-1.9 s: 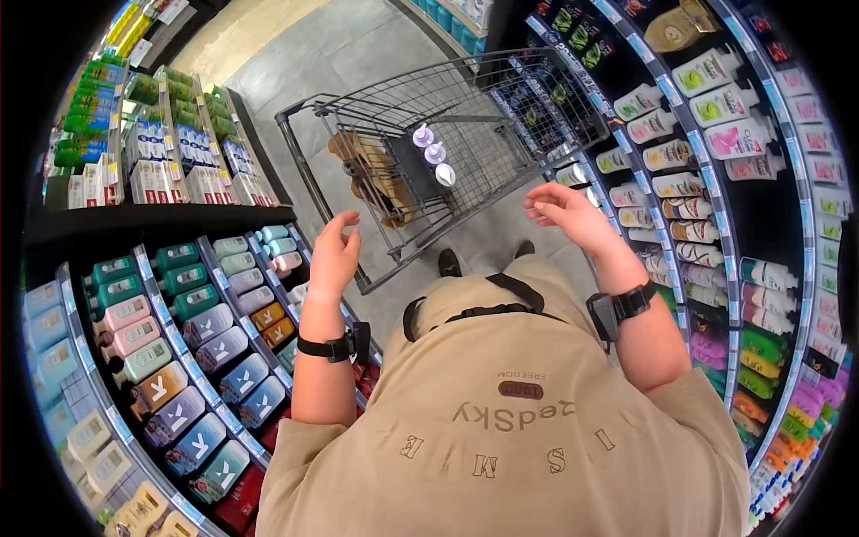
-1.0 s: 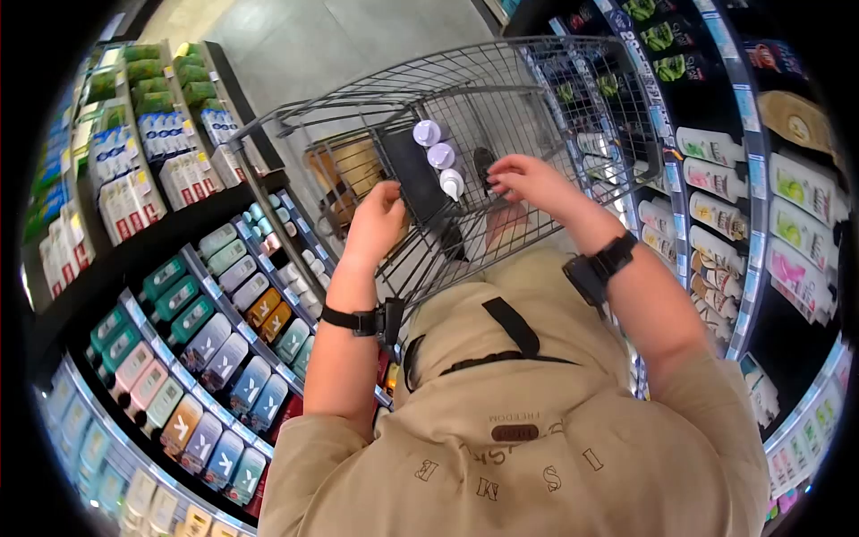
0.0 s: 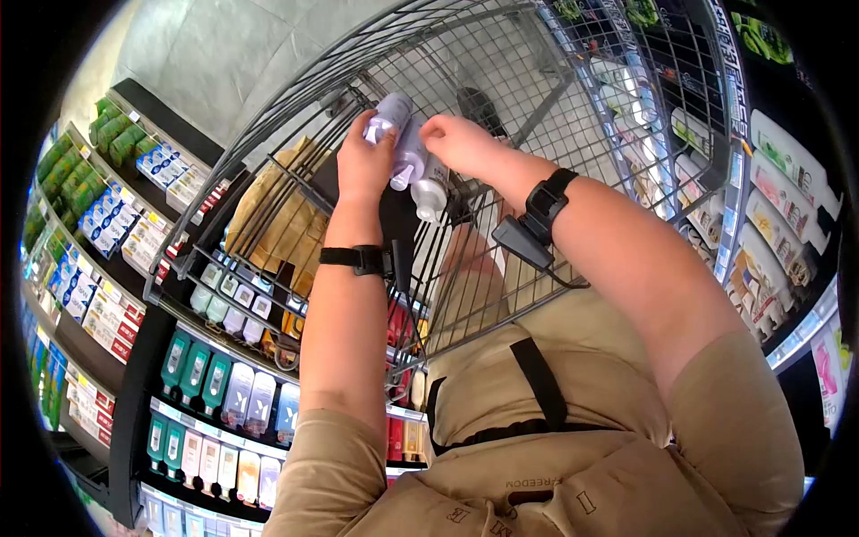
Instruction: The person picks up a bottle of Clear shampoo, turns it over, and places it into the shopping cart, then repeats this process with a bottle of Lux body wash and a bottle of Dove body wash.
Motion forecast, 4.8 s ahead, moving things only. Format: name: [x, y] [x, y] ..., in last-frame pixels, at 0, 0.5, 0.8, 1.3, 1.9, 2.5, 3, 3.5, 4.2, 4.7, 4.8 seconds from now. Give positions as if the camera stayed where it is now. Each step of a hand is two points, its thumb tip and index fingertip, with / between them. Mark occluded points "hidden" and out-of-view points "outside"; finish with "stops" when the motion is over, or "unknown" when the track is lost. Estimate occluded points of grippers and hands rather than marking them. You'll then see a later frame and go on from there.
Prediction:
lavender Lux pump bottle: [388, 118] [415, 109] [440, 123] [419, 342] outside outside [650, 526] [723, 469] [755, 445] [781, 416] [781, 417]
left hand: [393, 127]/[375, 112] [399, 121]/[399, 106] [405, 150]/[408, 126] [364, 402]/[355, 360] outside outside outside/[668, 519] [700, 482]/[726, 463] [742, 445]/[763, 440] [769, 416]/[787, 407] [771, 417]/[787, 409]
right hand: [424, 140]/[421, 133] [448, 122]/[443, 121] [500, 84]/[477, 97] [502, 249]/[465, 246] outside/[471, 505] outside/[509, 521] [632, 528]/[645, 500] [695, 476]/[725, 449] [738, 446]/[764, 431] [752, 436]/[777, 423] [753, 436]/[777, 419]

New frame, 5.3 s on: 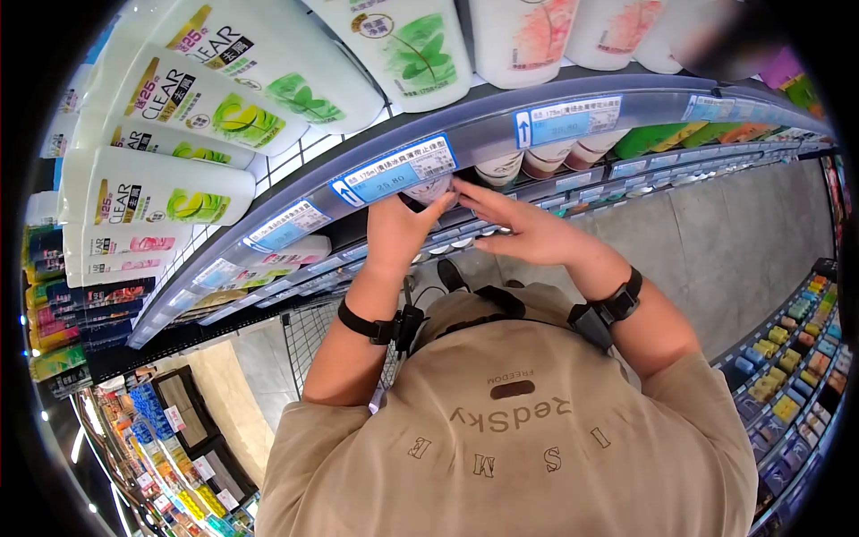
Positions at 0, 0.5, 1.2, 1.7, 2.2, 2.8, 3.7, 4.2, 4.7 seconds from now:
left hand: [451, 196]/[411, 166] [437, 230]/[400, 199] [376, 364]/[350, 351] [349, 469]/[333, 464] [370, 496]/[359, 493] [374, 498]/[364, 494] [368, 427]/[364, 427] [373, 403]/[367, 405] [368, 408]/[364, 405]
right hand: [479, 242]/[462, 177] [571, 265]/[546, 232] [514, 306]/[494, 295] [416, 395]/[407, 385] [383, 467]/[377, 459] [376, 479]/[372, 471] [355, 411]/[360, 406] [370, 396]/[374, 392] [371, 400]/[377, 397]

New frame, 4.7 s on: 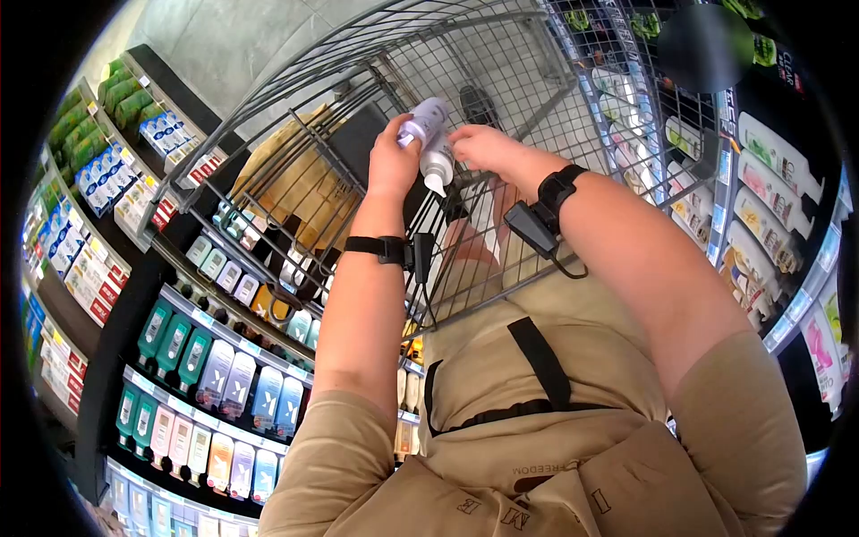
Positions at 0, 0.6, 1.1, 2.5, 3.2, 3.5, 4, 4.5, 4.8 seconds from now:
lavender Lux pump bottle: [423, 124] [450, 210] [412, 457] [685, 462] [735, 447] [753, 440] [783, 408] [789, 390] [788, 391]
left hand: [418, 137]/[409, 116] [418, 271]/[419, 226] [348, 505]/[316, 472] [672, 481]/[702, 454] [718, 455]/[745, 442] [738, 440]/[763, 432] [769, 412]/[792, 400] [777, 396]/[793, 386] [778, 395]/[794, 386]
right hand: [453, 144]/[447, 140] [494, 121]/[470, 139] [479, 416]/[442, 386] [649, 475]/[679, 436] [704, 451]/[732, 431] [718, 452]/[747, 435] [742, 440]/[770, 422] [750, 427]/[774, 408] [748, 425]/[771, 406]

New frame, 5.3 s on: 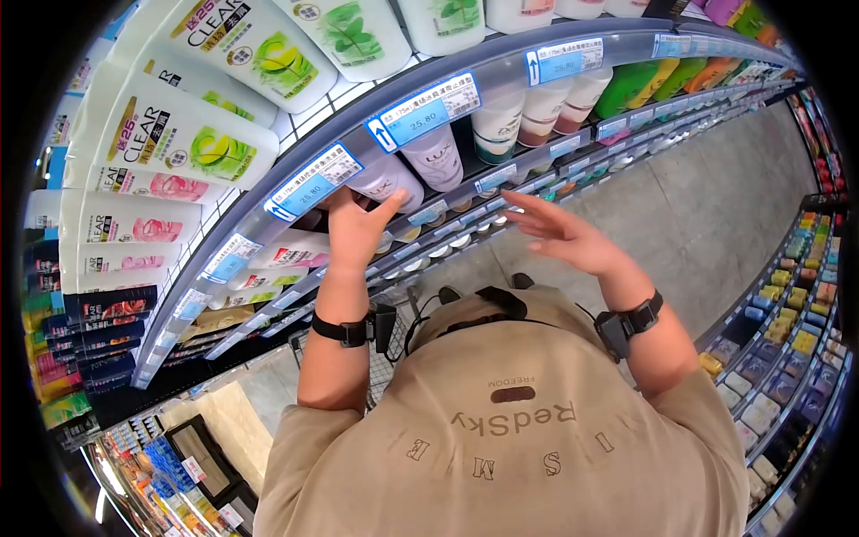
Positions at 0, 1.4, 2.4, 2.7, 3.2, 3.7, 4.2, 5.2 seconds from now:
left hand: [400, 188]/[370, 163] [405, 205]/[370, 183] [375, 437]/[361, 432] [383, 489]/[373, 485] [419, 526]/[411, 522] [438, 534]/[432, 529] [408, 516]/[402, 511] [412, 417]/[409, 416]
right hand: [534, 247]/[511, 191] [589, 223]/[566, 183] [515, 307]/[481, 294] [484, 386]/[456, 370] [458, 489]/[437, 480] [443, 511]/[429, 502] [387, 476]/[382, 468] [411, 420]/[413, 409]

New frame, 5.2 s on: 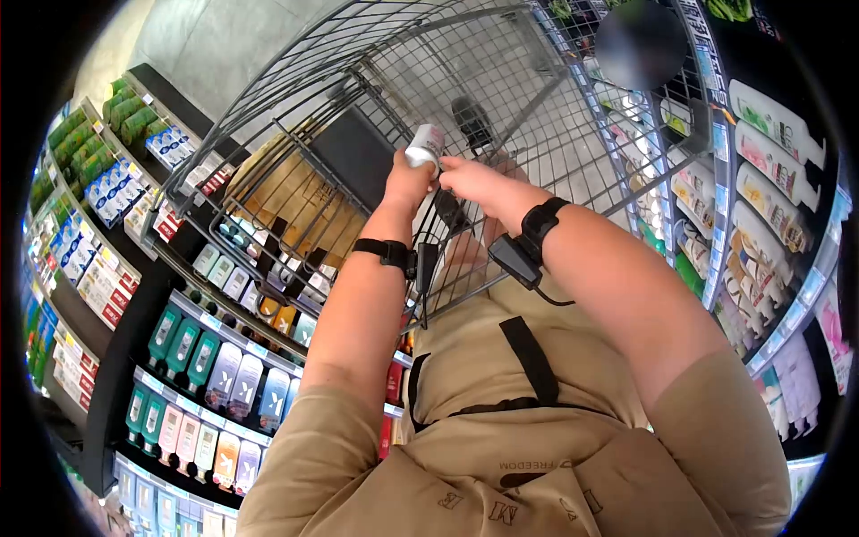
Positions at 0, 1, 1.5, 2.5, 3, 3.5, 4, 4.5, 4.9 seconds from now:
white and pink Clear shampoo bottle: [425, 145] [455, 183] [386, 362] [476, 496] [646, 472] [725, 441] [752, 420] [795, 409] [811, 415]
left hand: [430, 168]/[406, 145] [437, 254]/[422, 189] [317, 437]/[308, 396] [475, 535]/[472, 517] [632, 513]/[664, 499] [732, 485]/[753, 467] [753, 461]/[776, 453] [788, 457]/[803, 458] unknown
right hand: [439, 181]/[439, 158] [468, 115]/[460, 128] [429, 317]/[408, 311] [485, 526]/[474, 491] [610, 498]/[639, 471] [695, 463]/[726, 426] [725, 438]/[753, 410] [766, 419]/[795, 398] [773, 427]/[803, 405]

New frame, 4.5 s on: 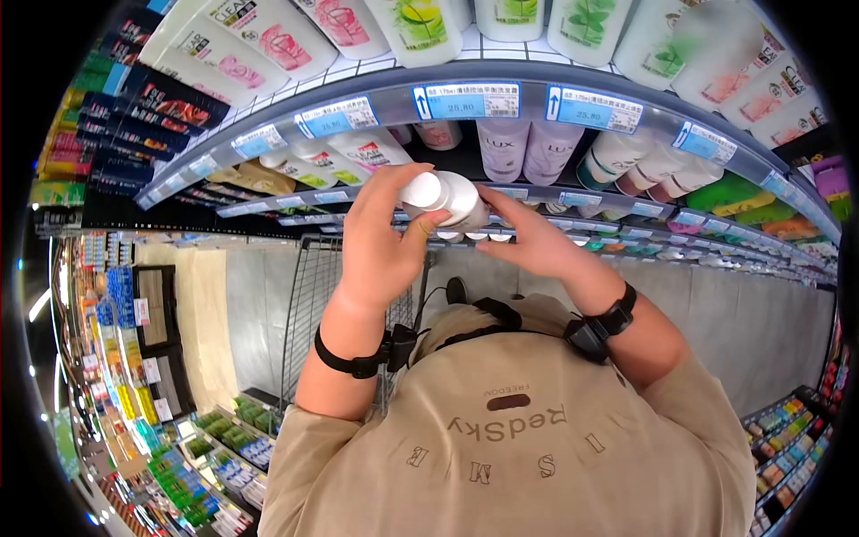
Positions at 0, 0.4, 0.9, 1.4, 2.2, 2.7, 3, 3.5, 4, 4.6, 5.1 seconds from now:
white and pink Clear shampoo bottle: [447, 200] [437, 164] [440, 154] [439, 149] [430, 146] stops
left hand: [440, 207]/[425, 165] [428, 175]/[422, 140] [425, 141]/[415, 117] [420, 121]/[415, 99] [412, 117]/[403, 97] [411, 118]/[405, 97] [419, 160]/[427, 123] [379, 303]/[375, 278] [377, 400]/[362, 389] [393, 422]/[378, 409] [398, 427]/[379, 412]
right hand: [481, 245]/[475, 182] [468, 237]/[470, 164] [454, 216]/[465, 150] [452, 202]/[466, 145] [449, 202]/[459, 145] [504, 262]/[488, 217] [589, 295]/[575, 255] [594, 294]/[575, 267] [525, 317]/[503, 301] [523, 376]/[511, 358] [569, 401]/[566, 407]

